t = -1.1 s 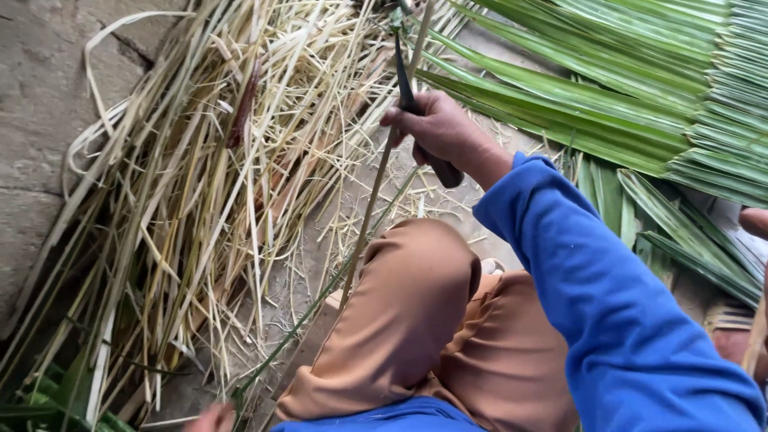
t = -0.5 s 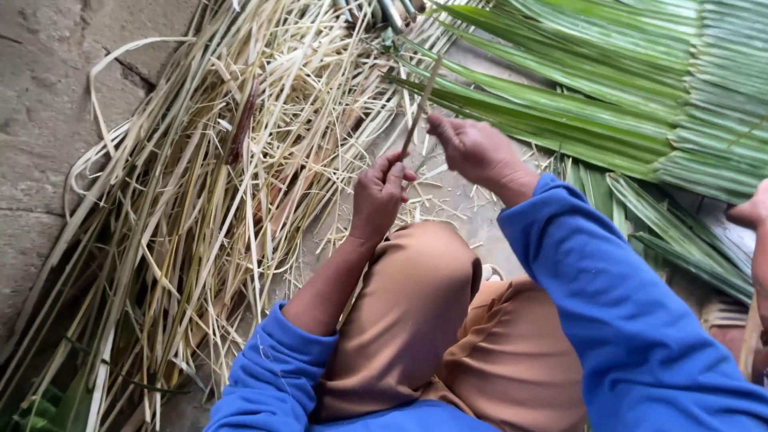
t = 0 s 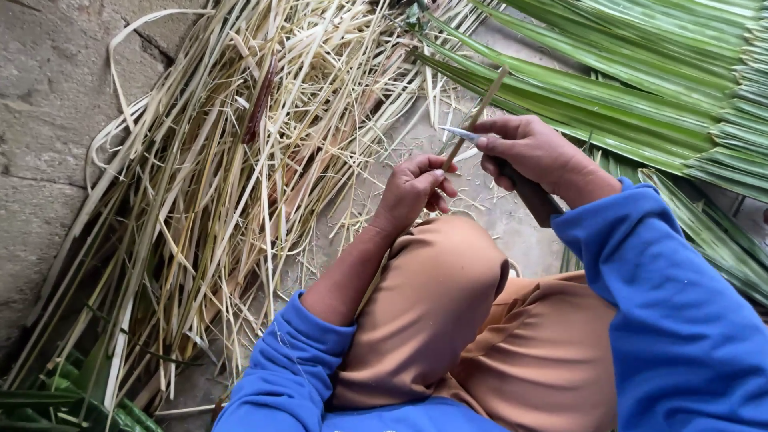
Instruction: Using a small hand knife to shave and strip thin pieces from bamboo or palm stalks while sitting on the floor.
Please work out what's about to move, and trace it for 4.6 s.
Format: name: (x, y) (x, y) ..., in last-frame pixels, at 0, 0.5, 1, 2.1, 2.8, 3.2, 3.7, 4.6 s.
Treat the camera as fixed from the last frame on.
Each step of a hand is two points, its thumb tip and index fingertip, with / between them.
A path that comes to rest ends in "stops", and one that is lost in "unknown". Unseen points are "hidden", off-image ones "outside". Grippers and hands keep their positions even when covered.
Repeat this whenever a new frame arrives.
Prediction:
small dark-handled knife: (510, 172) (500, 173) (472, 185) (489, 200) (535, 184) (484, 206) (489, 195) (494, 209)
thin pale bamboo strip: (470, 124) (478, 133) (462, 150) (480, 168) (459, 179) (473, 171) stops
left hand: (438, 170)/(452, 166) (460, 151)/(467, 153) (447, 168)/(451, 173) (463, 185)/(467, 188) (444, 198)/(449, 200) (455, 191)/(458, 195) stops
right hand: (481, 142)/(470, 130) (482, 151)/(475, 143) (459, 164)/(456, 164) (476, 181)/(475, 180) (534, 155)/(527, 153) (471, 192)/(464, 185) (479, 181)/(474, 165) (483, 193)/(474, 182)

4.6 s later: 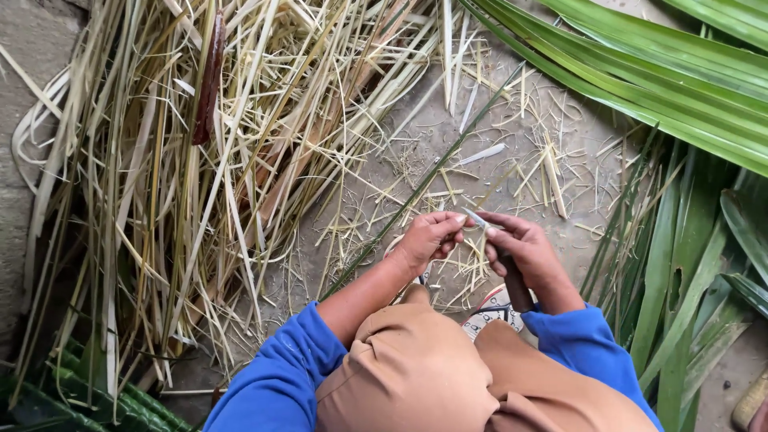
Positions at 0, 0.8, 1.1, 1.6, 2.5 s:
small dark-handled knife: (504, 258) (500, 256) (588, 230) (495, 259) (523, 246)
left hand: (460, 218)/(465, 222) (467, 226)/(468, 227) (455, 235)/(460, 237) (463, 224)/(464, 221) (456, 223)/(462, 217)
right hand: (493, 233)/(484, 212) (490, 226)/(488, 199) (593, 188)/(589, 170) (483, 231)/(478, 210) (519, 219)/(517, 196)

